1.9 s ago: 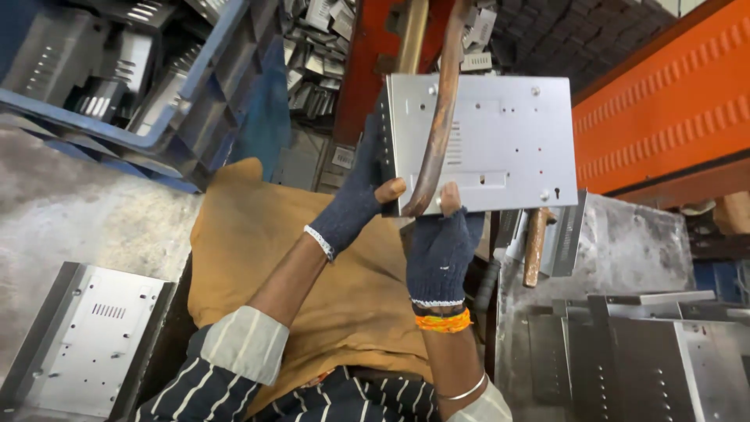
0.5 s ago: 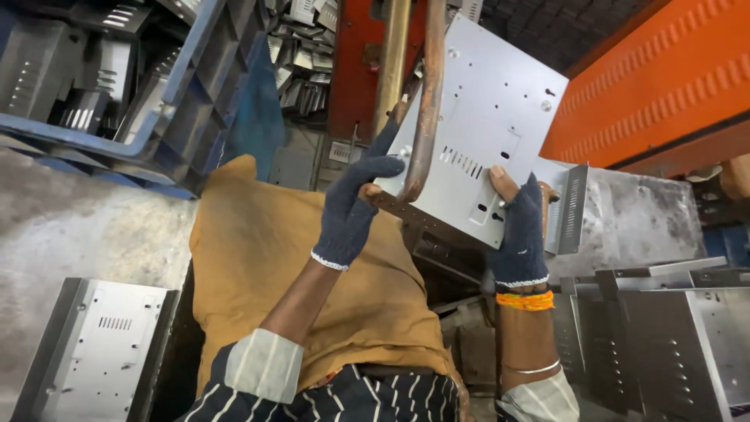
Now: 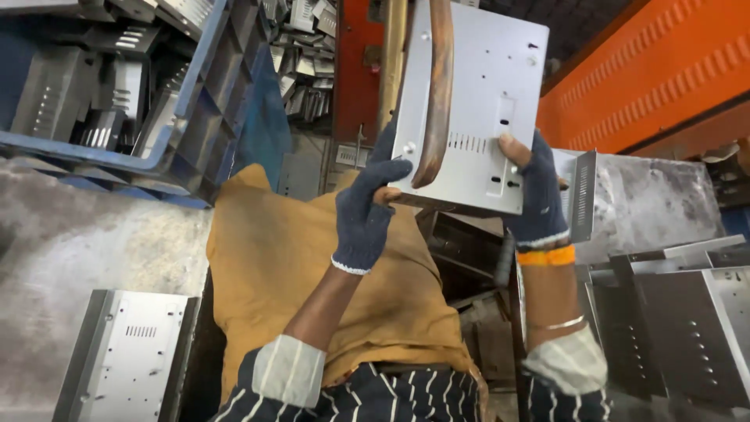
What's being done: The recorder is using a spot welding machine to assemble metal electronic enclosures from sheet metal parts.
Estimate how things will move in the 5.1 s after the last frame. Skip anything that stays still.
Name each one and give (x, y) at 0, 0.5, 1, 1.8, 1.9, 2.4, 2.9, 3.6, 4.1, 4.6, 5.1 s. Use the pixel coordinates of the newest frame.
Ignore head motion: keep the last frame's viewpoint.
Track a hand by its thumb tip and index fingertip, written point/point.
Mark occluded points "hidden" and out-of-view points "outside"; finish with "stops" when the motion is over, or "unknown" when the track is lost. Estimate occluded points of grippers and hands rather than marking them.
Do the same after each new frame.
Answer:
steel enclosure chassis with vents: (469, 108) (431, 94) (429, 94) (382, 107) (389, 113) (445, 104) (437, 134) (487, 167) (478, 157) (440, 241) (321, 178)
left hand: (391, 190)/(398, 173) (413, 193)/(399, 160) (402, 199)/(359, 151) (325, 200)/(313, 154) (329, 200)/(319, 154) (413, 222)/(390, 166) (382, 202)/(340, 168) (396, 206)/(374, 123) (393, 189)/(381, 119) (270, 225)/(307, 204) (385, 171)/(362, 184)
right hand: (503, 140)/(492, 119) (479, 101)/(466, 86) (476, 110)/(462, 93) (438, 137)/(439, 112) (439, 136)/(441, 111) (491, 116)/(477, 97) (467, 174)/(469, 150) (426, 175)/(440, 182) (424, 170)/(436, 174) (421, 224)/(432, 248) (444, 215)/(457, 169)

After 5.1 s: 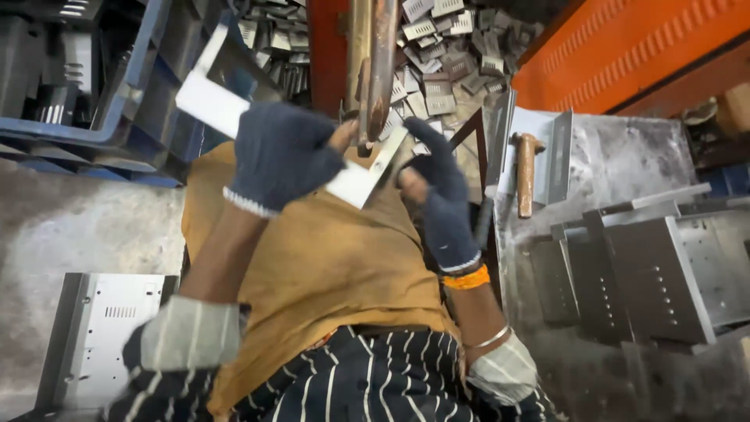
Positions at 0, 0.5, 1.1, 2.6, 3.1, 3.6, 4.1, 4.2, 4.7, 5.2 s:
steel enclosure chassis with vents: (281, 135) (293, 94) (302, 105) (705, 277) hidden hidden hidden hidden hidden hidden
steel enclosure chassis with vents: (105, 340) (105, 340) (105, 340) hidden (87, 352) (104, 346) (193, 201) (252, 201) (261, 204) (515, 92)
small louvered metal end panel: hidden hidden hidden hidden hidden hidden hidden hidden (19, 38) (170, 102)
left hand: (349, 123)/(327, 140) (359, 112)/(333, 114) (357, 123)/(344, 114) (474, 265)/(480, 246) (158, 293)/(128, 291) (129, 296)/(98, 319) (35, 96)/(28, 96) (9, 76)/(7, 58) (23, 63)/(15, 60) (142, 121)/(161, 110)
right hand: (414, 167)/(426, 120) (374, 164)/(398, 92) (400, 134)/(405, 90) outside/(736, 296) (298, 259)/(310, 257) (160, 309)/(130, 291) (300, 223)/(280, 193) (342, 228)/(330, 191) (333, 242)/(350, 211) (444, 245)/(451, 227)

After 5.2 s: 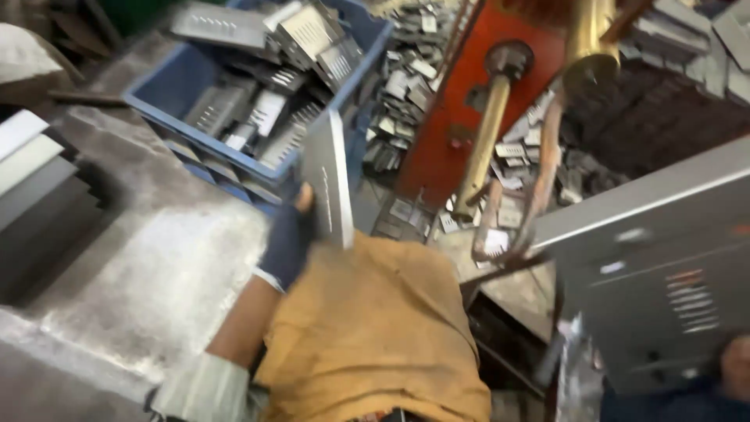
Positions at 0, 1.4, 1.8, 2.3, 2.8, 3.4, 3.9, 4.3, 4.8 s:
steel enclosure chassis with vents: (662, 287) (546, 277) (547, 261) (558, 223) (571, 224) (565, 229) (553, 210) (561, 209) (569, 252)
small louvered metal end panel: (328, 178) (445, 261) (451, 262) (467, 219) (475, 220) (467, 243) (461, 227) (459, 233) (519, 318)
left hand: (304, 187)/(317, 180) (444, 247)/(460, 262) (481, 302)/(444, 233) (493, 252)/(458, 188) (499, 254)/(466, 190) (481, 237)/(453, 183) (475, 213)/(447, 168) (443, 202)/(446, 177) (485, 269)/(501, 246)
right hand: (525, 394)/(532, 374) (523, 324)/(537, 296) (536, 313)/(534, 289) (524, 270)/(533, 255) (549, 264)/(552, 245) (544, 281)/(562, 255) (540, 255)/(545, 238) (552, 263)/(558, 239) (610, 289)/(582, 264)

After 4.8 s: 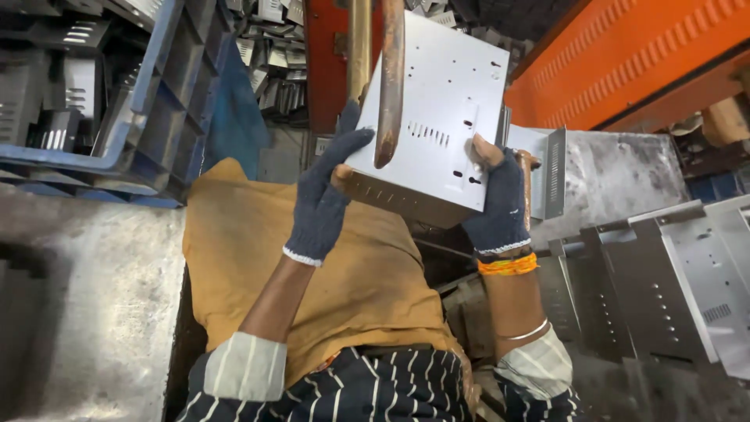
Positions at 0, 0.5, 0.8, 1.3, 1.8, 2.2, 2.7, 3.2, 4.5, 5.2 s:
steel enclosure chassis with vents: (431, 117) (430, 95) (420, 98) (412, 83) (398, 81) (381, 90) (336, 87) (390, 147) (459, 132) (355, 254)
small louvered metal end panel: (404, 202) (397, 195) (395, 198) (414, 188) (398, 184) (374, 193) (318, 189) (335, 188) (349, 154) (352, 236)
left hand: (347, 166)/(365, 135) (342, 165)/(358, 144) (340, 170)/(356, 149) (388, 188)/(360, 137) (363, 182)/(324, 126) (321, 191)/(301, 136) (268, 180)/(263, 138) (340, 172)/(295, 151) (361, 167)/(347, 101) (258, 221)/(267, 239)
right hand: (479, 141)/(453, 126) (463, 149)/(459, 115) (459, 139)/(459, 101) (458, 107)/(446, 81) (444, 106)/(438, 70) (421, 124)/(413, 90) (400, 123)/(393, 93) (428, 159)/(449, 135) (396, 133)/(415, 151) (433, 210)/(429, 198)

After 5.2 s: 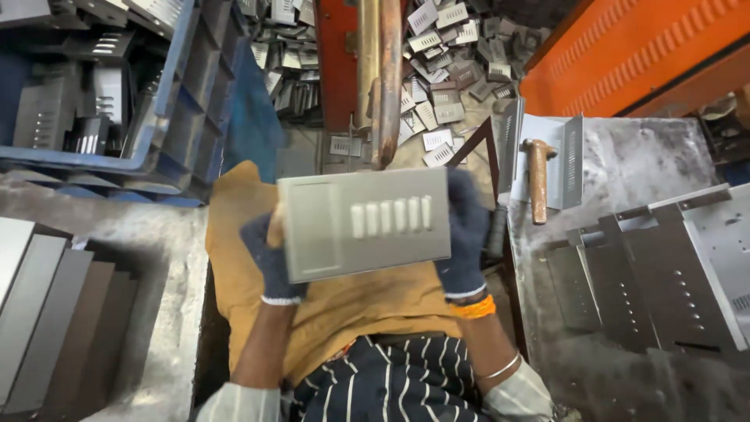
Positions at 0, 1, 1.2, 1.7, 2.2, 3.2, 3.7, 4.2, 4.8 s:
steel enclosure chassis with vents: (369, 240) (286, 117) (283, 106) (291, 114) (343, 236) (316, 241) (319, 228) (332, 232) (359, 255)
small louvered metal end panel: (366, 223) (400, 153) (396, 151) (399, 150) (339, 216) (314, 220) (316, 206) (330, 208) (356, 239)
copper-colored hammer: (538, 178) (538, 178) (538, 178) (538, 178) (538, 178) (523, 235) (422, 309) (441, 285) (540, 163)
left hand: (274, 211)/(284, 230) (366, 123)/(336, 131) (367, 124)/(336, 132) (365, 121)/(333, 134) (270, 205)/(272, 230) (273, 214)/(275, 214) (266, 209)/(277, 207) (275, 216)/(286, 218) (293, 224)/(290, 237)
right hand: (445, 193)/(441, 182) (386, 170)/(402, 119) (393, 166)/(405, 118) (420, 142)/(412, 108) (440, 204)/(429, 200) (524, 215)/(523, 207) (410, 309)/(430, 283) (425, 286)/(444, 264) (531, 185)/(543, 172)

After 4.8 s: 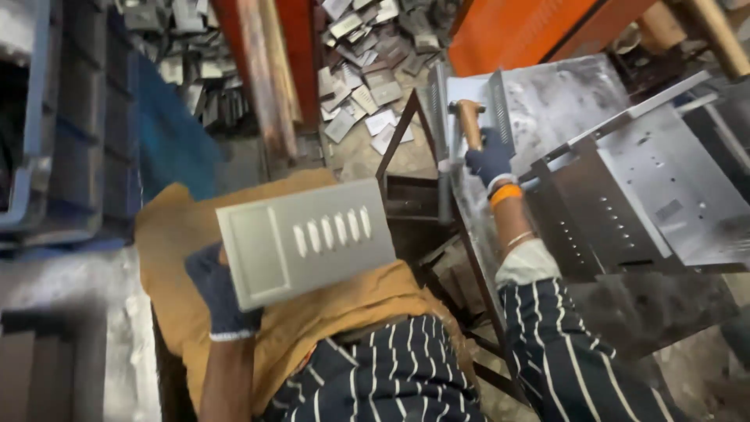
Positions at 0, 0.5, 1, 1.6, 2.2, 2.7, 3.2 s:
steel enclosure chassis with vents: (311, 258) (406, 241) outside outside (656, 159) stops
small louvered metal end panel: (307, 243) (477, 245) (744, 186) (673, 181) (661, 180) stops
left hand: (233, 244)/(234, 258) (415, 235)/(406, 267) (498, 282)/(495, 217) (467, 262)/(464, 232) (419, 217)/(400, 217) (409, 224)/(395, 213) (409, 224)/(393, 214)
right hand: (468, 149)/(477, 135) (515, 183)/(490, 182) outside (676, 194)/(748, 177) (414, 230)/(429, 205) (409, 219)/(417, 211) (409, 220)/(414, 214)

